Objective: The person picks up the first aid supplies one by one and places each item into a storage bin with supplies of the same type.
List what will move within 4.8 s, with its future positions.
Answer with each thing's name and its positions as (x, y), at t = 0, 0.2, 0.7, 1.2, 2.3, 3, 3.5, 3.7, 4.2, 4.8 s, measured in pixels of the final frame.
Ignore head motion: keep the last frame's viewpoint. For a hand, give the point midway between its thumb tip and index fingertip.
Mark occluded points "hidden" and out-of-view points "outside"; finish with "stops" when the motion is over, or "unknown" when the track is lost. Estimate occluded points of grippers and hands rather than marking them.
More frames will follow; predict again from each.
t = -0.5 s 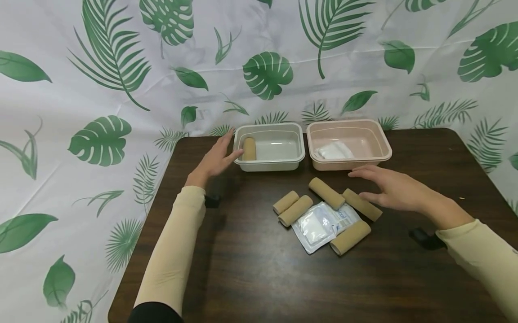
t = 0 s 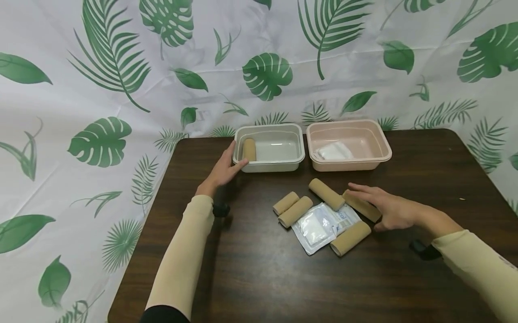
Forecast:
tan bandage roll: (363, 205) (363, 205) (362, 209) (360, 209) (318, 167) (297, 147) (285, 154) (285, 154) (285, 155) (282, 156)
right hand: (361, 210) (361, 213) (360, 212) (358, 208) (316, 167) (294, 147) (288, 149) (291, 152) stops

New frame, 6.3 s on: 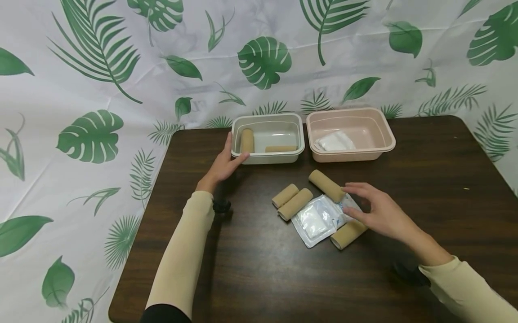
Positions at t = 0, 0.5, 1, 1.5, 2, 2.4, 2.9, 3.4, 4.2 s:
tan bandage roll: (350, 232) (350, 232) (350, 232) (349, 233) (349, 234) (349, 233) (342, 221) (327, 200) (301, 168)
right hand: (344, 200) (350, 233) (347, 237) (351, 234) (353, 234) (354, 232) (348, 221) (333, 200) (306, 167)

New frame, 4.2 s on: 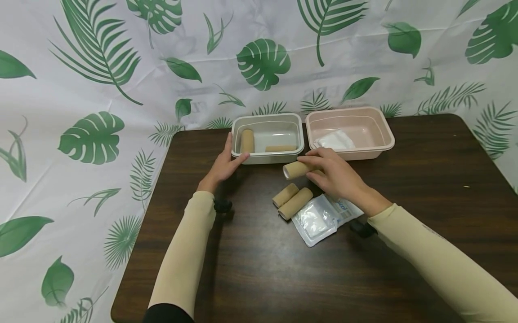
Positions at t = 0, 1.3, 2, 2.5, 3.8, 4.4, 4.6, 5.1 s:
tan bandage roll: (300, 168) (279, 147) stops
right hand: (305, 167) (281, 147) (282, 148) (290, 150) (326, 181) (331, 184) stops

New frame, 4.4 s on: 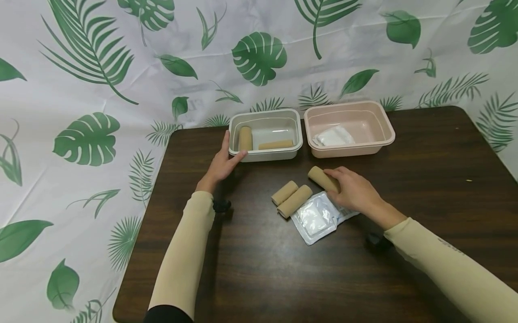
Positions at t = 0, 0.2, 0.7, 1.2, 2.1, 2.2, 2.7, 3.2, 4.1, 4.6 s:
tan bandage roll: (325, 181) (325, 181) (325, 180) (318, 177) (298, 162) (297, 160) (288, 150) (281, 144) (271, 134) (276, 131)
right hand: (329, 181) (330, 181) (330, 180) (324, 178) (304, 162) (302, 160) (293, 151) (286, 146) (276, 135) (281, 135)

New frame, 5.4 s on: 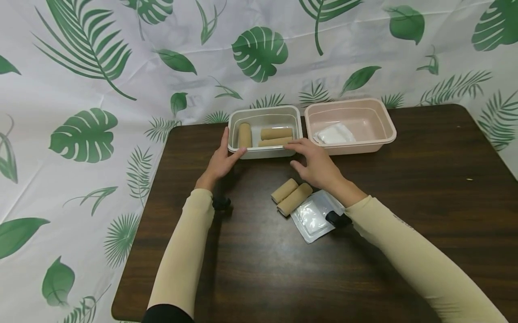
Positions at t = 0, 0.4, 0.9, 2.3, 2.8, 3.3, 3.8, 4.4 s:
short tan bandage roll: (284, 190) (284, 190) (284, 190) (285, 190) (287, 190) (293, 186) stops
white and blue gauze packet: (346, 205) (346, 205) (346, 205) (353, 198) (354, 199) (359, 201) (350, 220) (343, 219)
right hand: (289, 155) (293, 179) (297, 187) (302, 192) (303, 193) (310, 191) (310, 193) (308, 188)

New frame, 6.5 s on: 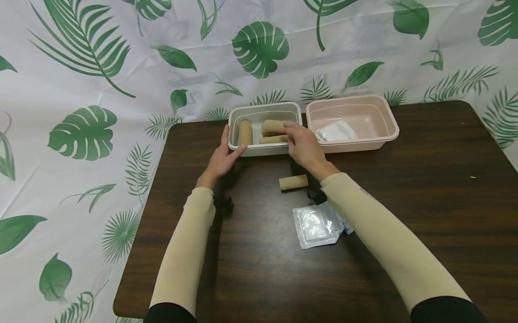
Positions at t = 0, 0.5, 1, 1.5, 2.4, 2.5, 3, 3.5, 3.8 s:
short tan bandage roll: (293, 182) (293, 182) (293, 182) (293, 182) (293, 182) (293, 182) (294, 183) (292, 179) (283, 167)
white and blue gauze packet: (344, 223) (344, 223) (344, 223) (347, 203) (352, 196) (352, 196) (353, 197) (346, 208) (346, 208)
right hand: (286, 134) (299, 140) (305, 165) (297, 181) (297, 181) (297, 182) (299, 182) (298, 178) (291, 168)

